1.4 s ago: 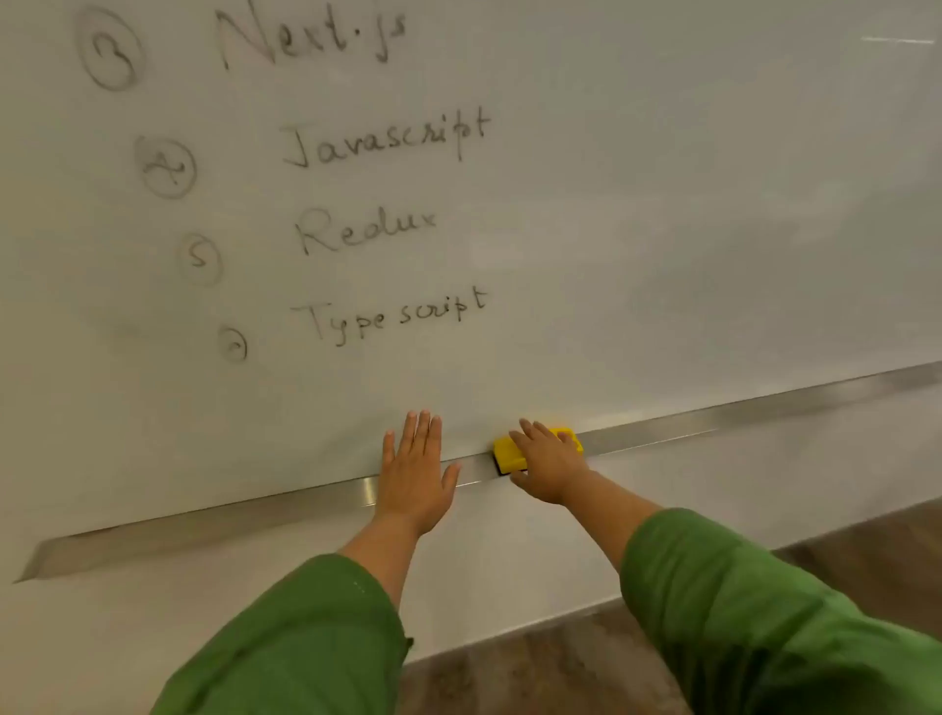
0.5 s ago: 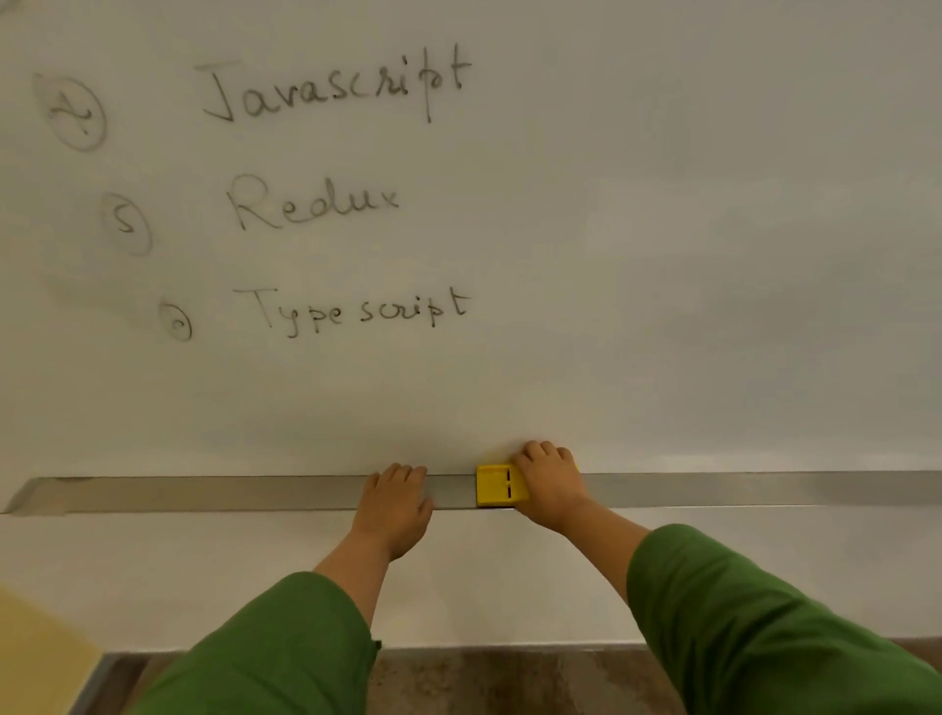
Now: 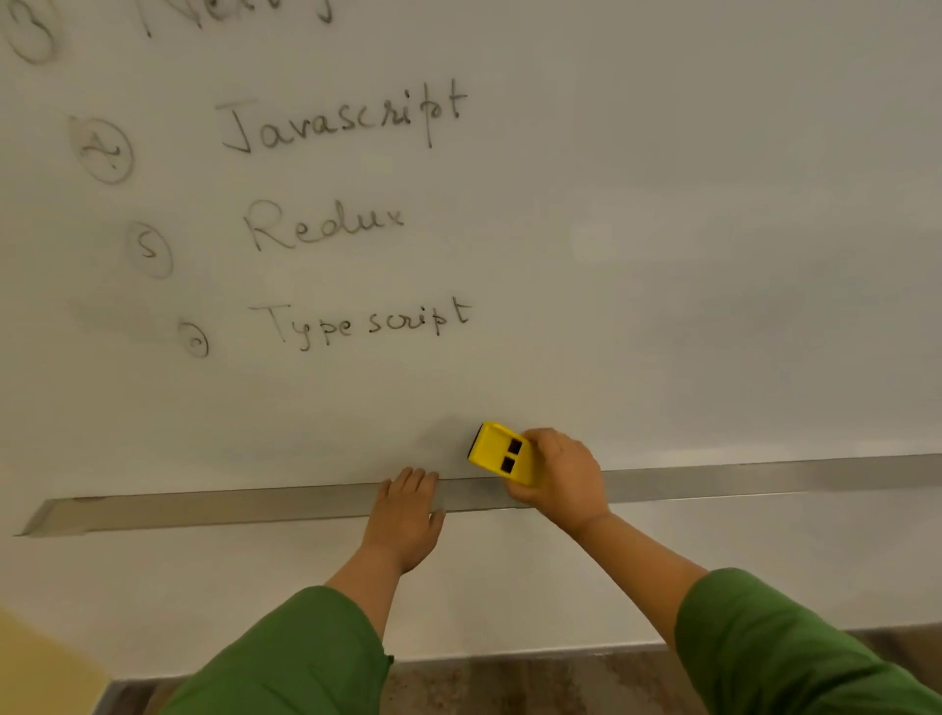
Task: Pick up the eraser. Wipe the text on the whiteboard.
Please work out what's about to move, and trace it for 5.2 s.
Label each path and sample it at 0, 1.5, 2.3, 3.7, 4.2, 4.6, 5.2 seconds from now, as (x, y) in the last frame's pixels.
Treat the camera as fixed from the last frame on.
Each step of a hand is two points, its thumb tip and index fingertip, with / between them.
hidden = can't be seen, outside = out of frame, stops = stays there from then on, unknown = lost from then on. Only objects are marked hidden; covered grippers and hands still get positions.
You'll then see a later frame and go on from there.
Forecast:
yellow whiteboard eraser: (520, 460) outside outside outside outside outside outside
left hand: (441, 499)/(435, 464) outside outside outside outside outside outside
right hand: (507, 481)/(521, 441) outside outside unknown

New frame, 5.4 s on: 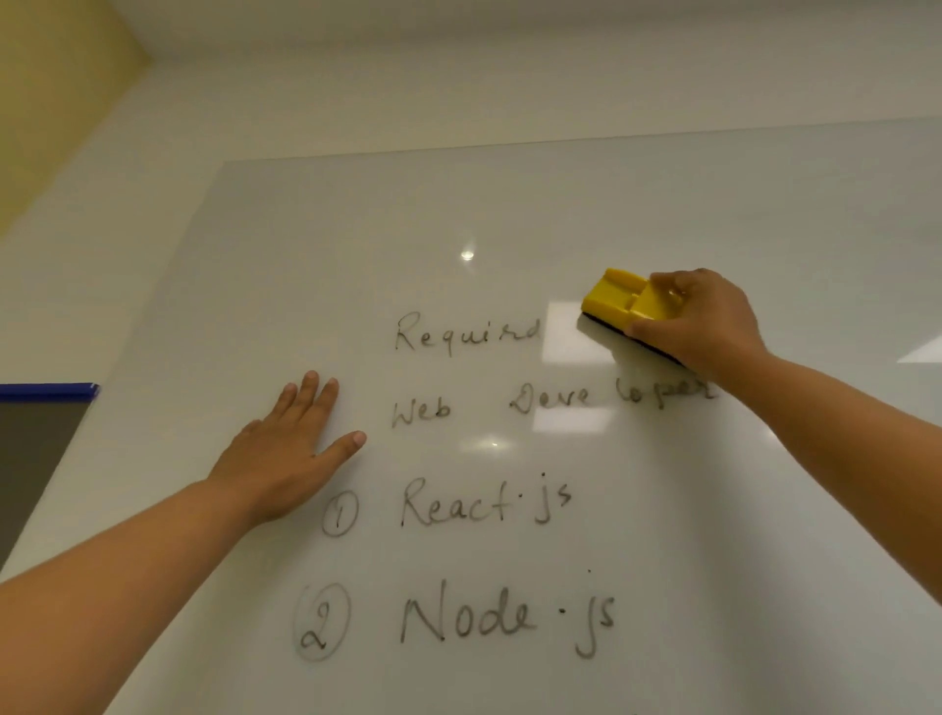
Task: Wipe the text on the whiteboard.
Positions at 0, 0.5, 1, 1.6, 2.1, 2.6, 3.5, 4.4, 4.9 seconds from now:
yellow whiteboard eraser: (645, 313) (563, 314) (521, 309) (476, 307) (452, 302) (436, 306) (429, 392) (434, 400) (478, 383)
left hand: (358, 434)/(327, 371) (349, 454)/(321, 378) (349, 462)/(326, 381) (351, 468)/(327, 383) (340, 477)/(323, 385) (347, 473)/(327, 385) (339, 482)/(327, 386) (347, 480)/(326, 384) (362, 467)/(328, 383)
right hand: (625, 320)/(654, 270) (541, 321)/(570, 273) (501, 317)/(531, 269) (460, 317)/(487, 277) (438, 310)/(462, 272) (422, 317)/(443, 276) (415, 412)/(419, 345) (421, 418)/(429, 352) (462, 402)/(479, 339)

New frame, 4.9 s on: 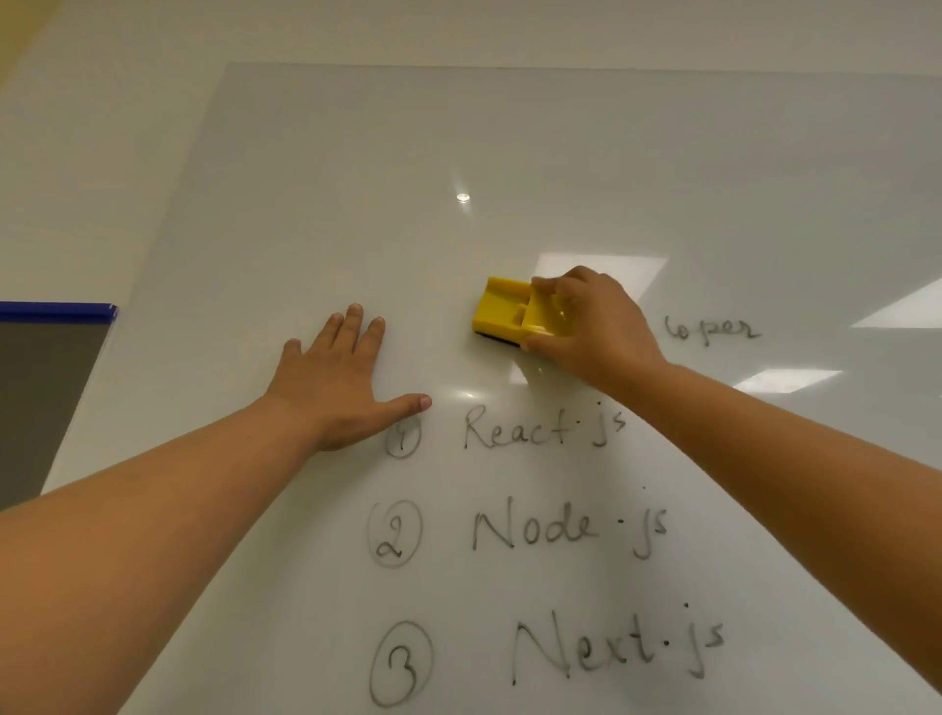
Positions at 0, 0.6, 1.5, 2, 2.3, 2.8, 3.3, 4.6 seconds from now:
yellow whiteboard eraser: (536, 315) (599, 319) (709, 330) (739, 327) (750, 311) (696, 309) (694, 309) (581, 361)
left hand: (425, 393)/(378, 311) (533, 367)/(463, 283) (536, 375)/(467, 287) (530, 376)/(467, 287) (527, 375)/(465, 285) (542, 375)/(467, 286) (468, 355)/(441, 290) (350, 548)/(339, 354)
right hand: (521, 333)/(536, 271) (578, 335)/(605, 283) (699, 348)/(720, 291) (726, 344)/(751, 290) (732, 322)/(767, 280) (681, 329)/(705, 283) (672, 317)/(708, 279) (561, 375)/(608, 329)

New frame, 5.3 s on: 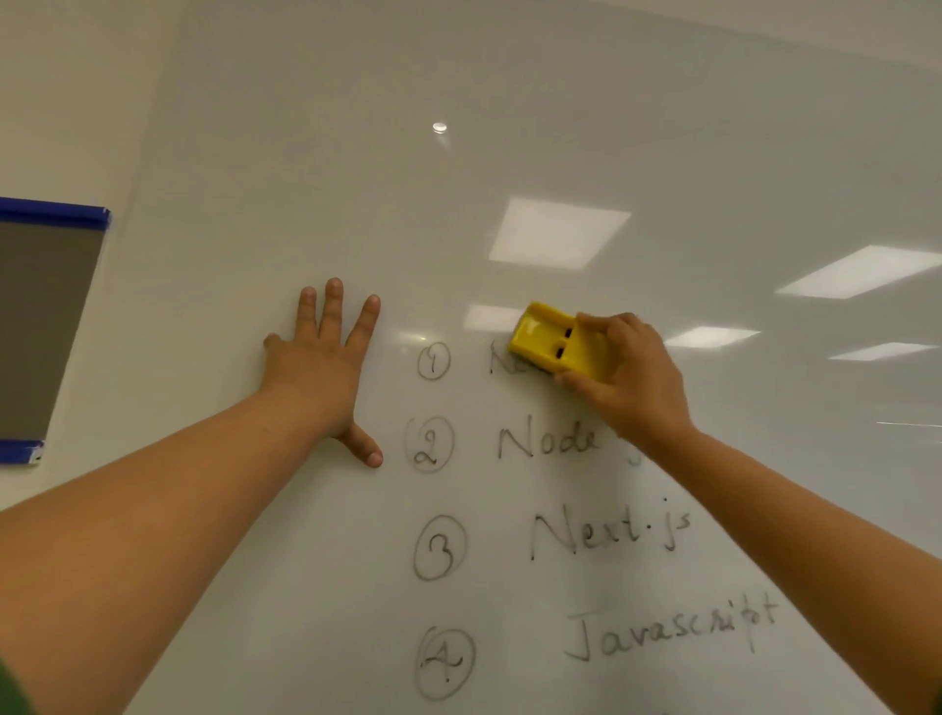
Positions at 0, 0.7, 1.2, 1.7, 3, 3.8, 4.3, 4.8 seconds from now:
yellow whiteboard eraser: (574, 346) (570, 291) (543, 303) (496, 290) (480, 295) (444, 389) (460, 390) (517, 364)
left hand: (385, 465)/(368, 291) (385, 466)/(370, 292) (375, 469)/(371, 296) (376, 477)/(365, 310) (373, 504)/(353, 329) (362, 574)/(341, 388) stops
right hand: (557, 367)/(582, 312) (551, 304)/(587, 260) (527, 320)/(558, 274) (480, 308)/(511, 259) (468, 319)/(492, 262) (436, 422)/(448, 355) (451, 416)/(466, 354) (505, 390)/(527, 333)

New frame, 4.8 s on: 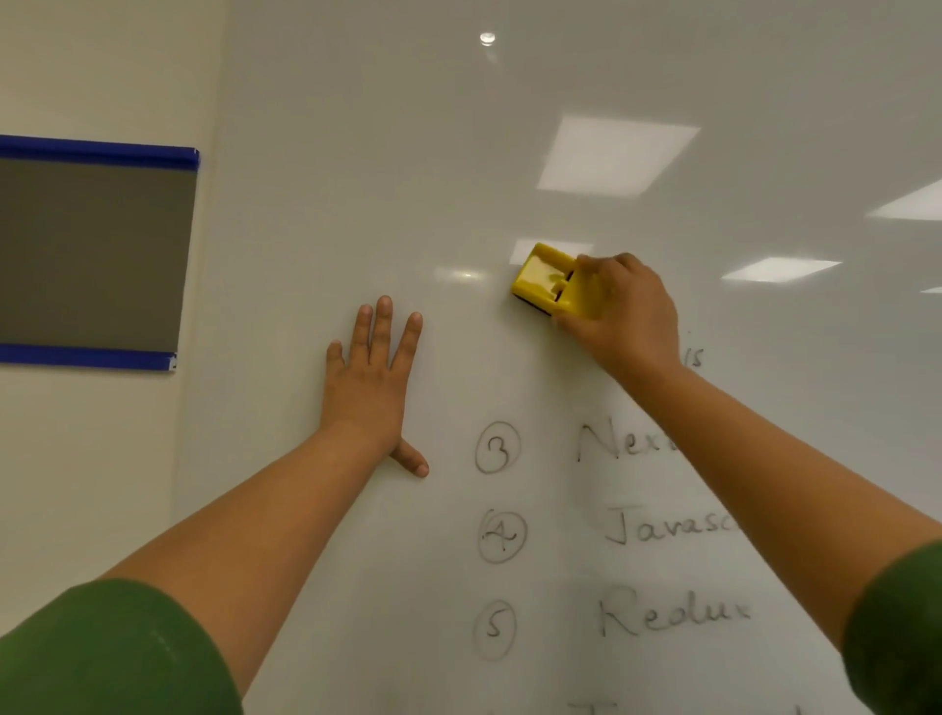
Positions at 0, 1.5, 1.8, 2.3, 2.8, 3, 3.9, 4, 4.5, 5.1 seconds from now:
yellow whiteboard eraser: (570, 288) (678, 283) (678, 365) (676, 380) (724, 392) (797, 341) (706, 460) (727, 471) (690, 463) (643, 473)
left hand: (431, 468)/(408, 312) (567, 380)/(486, 253) (562, 380)/(488, 253) (559, 381)/(489, 254) (560, 380)/(488, 253) (562, 383)/(488, 254) (551, 389)/(489, 255) (549, 389)/(489, 255) (538, 397)/(489, 261) (451, 486)/(450, 327)
right hand: (558, 312)/(581, 258) (669, 306)/(691, 251) (676, 388)/(672, 329) (676, 403)/(666, 342) (722, 423)/(723, 360) (782, 363)/(813, 311) (705, 492)/(708, 431) (730, 505)/(728, 442) (690, 492)/(690, 432) (646, 504)/(646, 444)

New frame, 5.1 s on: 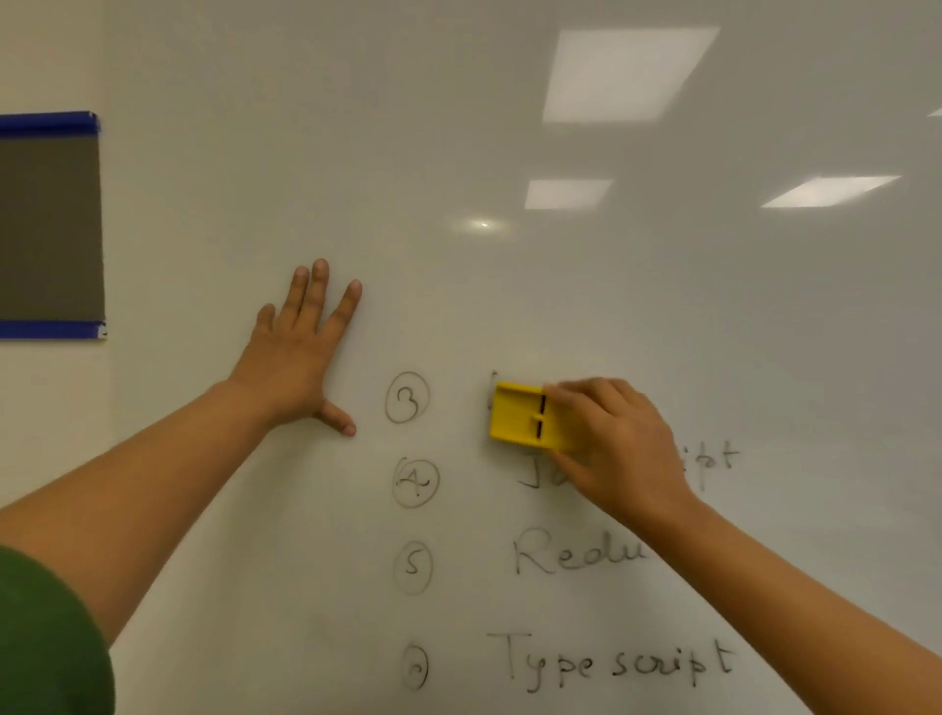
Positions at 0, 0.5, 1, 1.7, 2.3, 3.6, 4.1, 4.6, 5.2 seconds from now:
yellow whiteboard eraser: (549, 417) (486, 418) (426, 402) (457, 415) (497, 387) (425, 476) (517, 420) (615, 430) (640, 462)
left hand: (362, 436)/(349, 278) (385, 468)/(332, 317) (382, 472)/(331, 324) (382, 470)/(331, 326) (381, 471)/(329, 328) (382, 527)/(322, 375) (387, 527)/(324, 375) (484, 470)/(425, 311) (508, 472)/(451, 319)
right hand: (552, 448)/(551, 387) (495, 444)/(489, 390) (431, 426)/(429, 368) (466, 441)/(464, 386) (500, 415)/(505, 360) (437, 504)/(423, 449) (520, 452)/(524, 394) (603, 458)/(632, 405) (628, 490)/(660, 437)

